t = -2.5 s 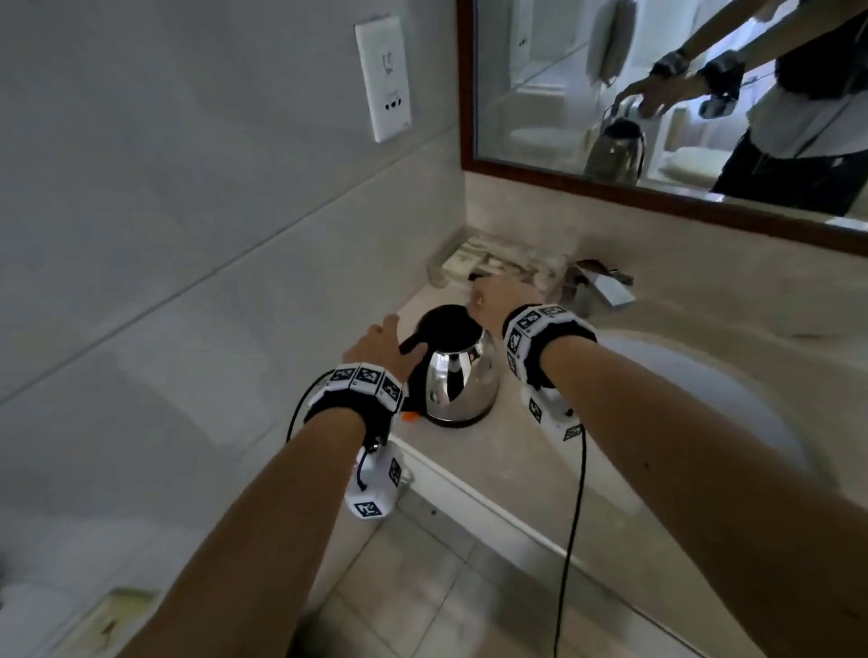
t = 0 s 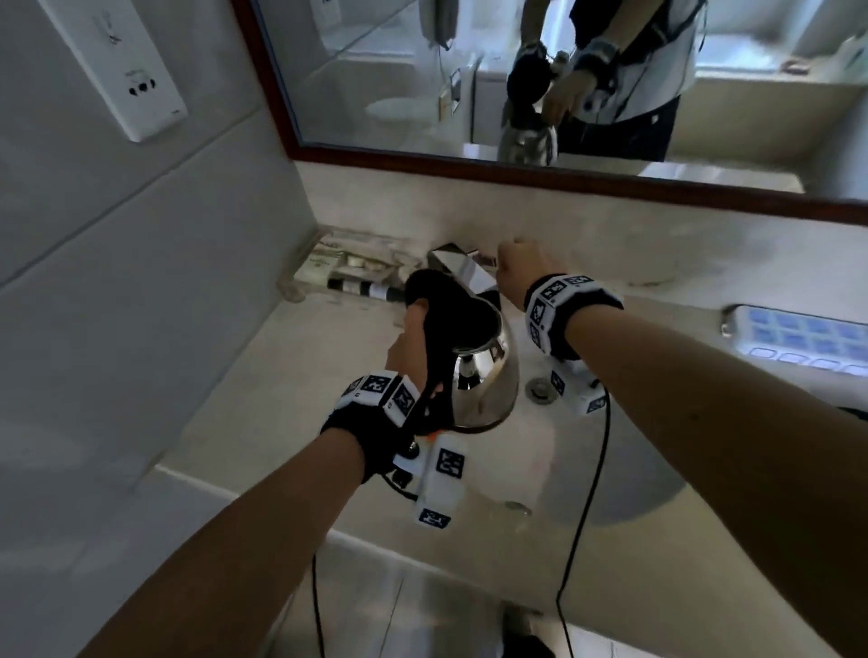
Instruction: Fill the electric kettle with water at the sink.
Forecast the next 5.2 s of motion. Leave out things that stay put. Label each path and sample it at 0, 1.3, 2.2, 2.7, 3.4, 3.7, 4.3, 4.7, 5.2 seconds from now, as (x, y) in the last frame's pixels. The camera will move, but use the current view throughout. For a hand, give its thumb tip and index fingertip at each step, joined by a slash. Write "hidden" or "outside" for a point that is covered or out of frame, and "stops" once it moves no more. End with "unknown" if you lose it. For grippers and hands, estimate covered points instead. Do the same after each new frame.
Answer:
steel electric kettle with black lid and handle: (473, 364) (498, 328) stops
left hand: (421, 319)/(417, 315) (468, 283)/(478, 307) (456, 299)/(473, 320) (467, 283)/(453, 306) (470, 314)/(455, 294) (459, 293)/(450, 309) (465, 296)/(448, 294) (463, 282)/(454, 307) (468, 282)/(453, 305)
right hand: (500, 261)/(502, 254) (517, 255)/(482, 254) (524, 266)/(498, 247) (524, 263)/(497, 248) (522, 265)/(494, 250) (520, 267)/(497, 248) (527, 272)/(497, 247) (528, 280)/(499, 248) (524, 281)/(499, 248)

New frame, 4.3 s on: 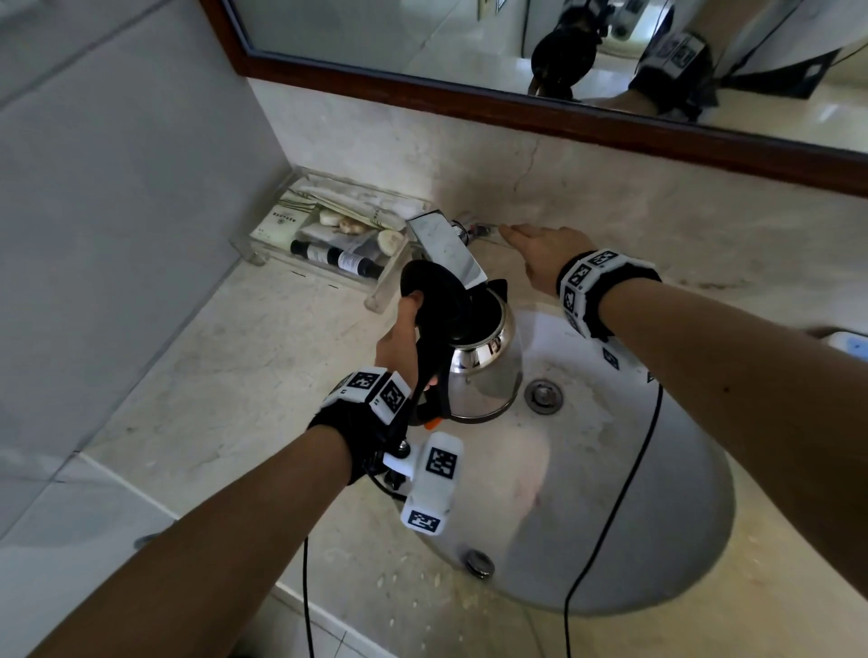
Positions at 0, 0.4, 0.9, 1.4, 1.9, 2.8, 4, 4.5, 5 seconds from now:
left hand: (434, 299)/(416, 290) (427, 283)/(426, 305) (431, 288)/(428, 300) (427, 284)/(436, 312) (428, 289)/(438, 312) (424, 288)/(440, 300) (426, 284)/(442, 301) unknown

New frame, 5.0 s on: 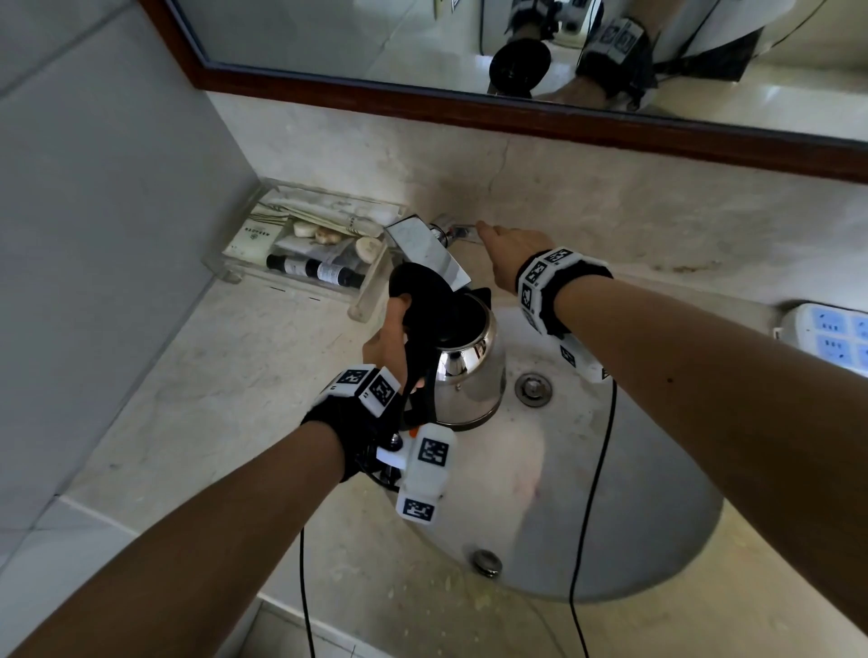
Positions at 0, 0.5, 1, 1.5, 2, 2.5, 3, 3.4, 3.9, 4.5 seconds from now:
left hand: (408, 295)/(427, 315) (404, 297)/(406, 316) (417, 297)/(406, 285) (432, 311)/(410, 291) (431, 315)/(407, 282) (427, 317)/(408, 282) (428, 315)/(406, 282) (422, 311)/(403, 278) (426, 303)/(400, 298) (416, 306)/(400, 277)

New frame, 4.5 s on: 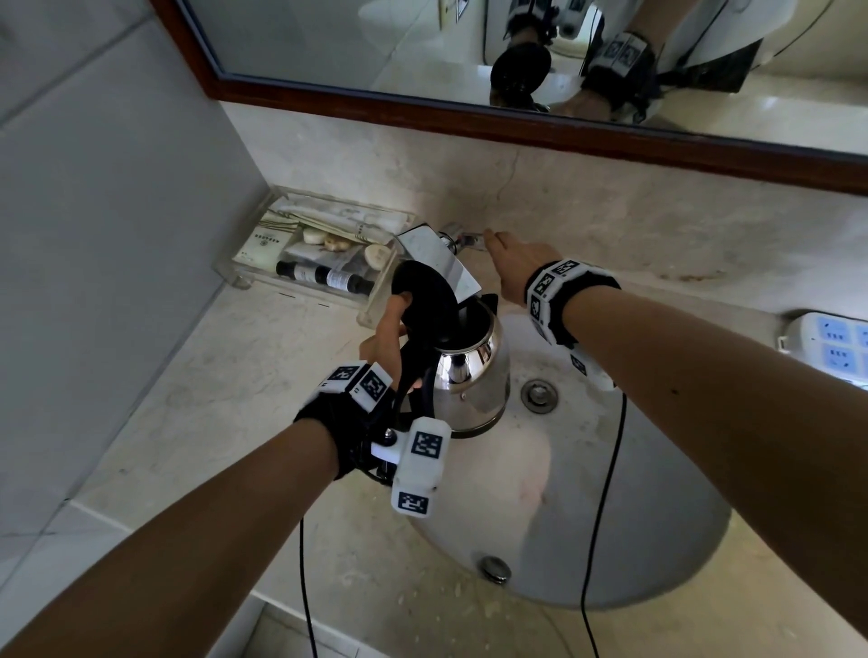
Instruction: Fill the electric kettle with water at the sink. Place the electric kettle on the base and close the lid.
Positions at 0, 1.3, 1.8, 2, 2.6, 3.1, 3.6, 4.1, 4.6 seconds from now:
steel electric kettle with black lid and handle: (464, 365) (462, 367) (461, 368) (460, 367) (458, 371) (457, 387) (562, 457) outside outside
left hand: (428, 314)/(411, 285) (429, 322)/(409, 290) (409, 300)/(411, 321) (408, 299)/(408, 321) (425, 318)/(412, 315) (415, 328)/(431, 350) (539, 373)/(548, 412) outside outside
right hand: (509, 283)/(490, 229) (494, 295)/(473, 243) (490, 289)/(468, 244) (484, 294)/(466, 244) (492, 320)/(487, 299) (498, 327)/(493, 321) (607, 386)/(608, 339) outside outside

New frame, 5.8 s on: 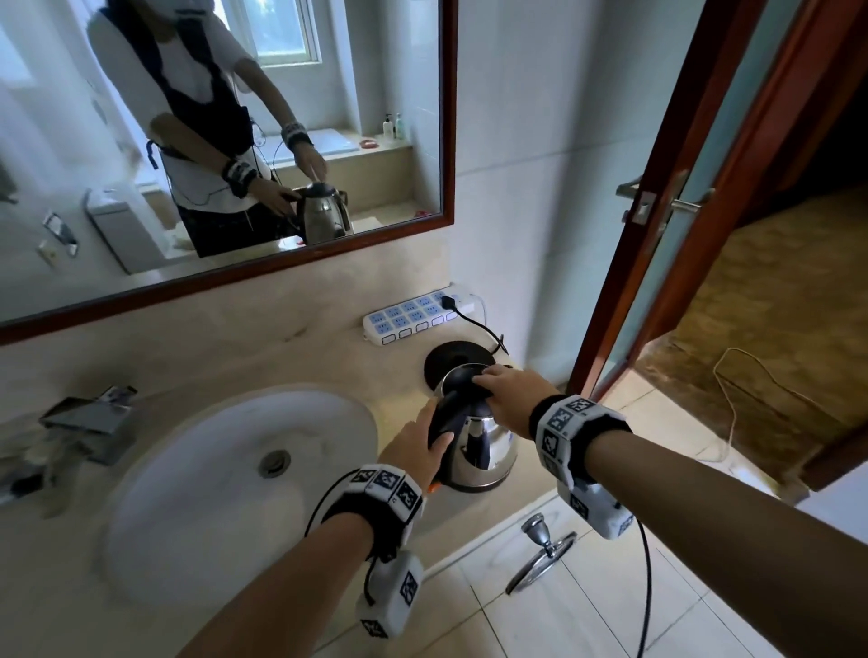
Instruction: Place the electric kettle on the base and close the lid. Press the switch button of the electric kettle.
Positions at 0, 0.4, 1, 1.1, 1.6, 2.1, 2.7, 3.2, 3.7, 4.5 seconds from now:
steel electric kettle with black lid and handle: (472, 429) (472, 428) (472, 422) (472, 422) (474, 425) (473, 427) (476, 411) (464, 336) stops
left hand: (448, 431)/(435, 399) (446, 430)/(434, 392) (471, 450)/(446, 394) (477, 457)/(448, 397) (493, 483)/(467, 420) (476, 487)/(486, 491) (505, 480)/(509, 474) (489, 382)/(487, 388) (488, 373)/(494, 373) (452, 439)/(448, 431)
right hand: (488, 394)/(471, 379) (482, 398)/(462, 367) (499, 396)/(462, 359) (496, 393)/(463, 359) (492, 403)/(486, 370) (467, 441)/(492, 392) (483, 436)/(496, 382) (477, 342)/(488, 303) (469, 334)/(479, 305) (502, 407)/(471, 385)

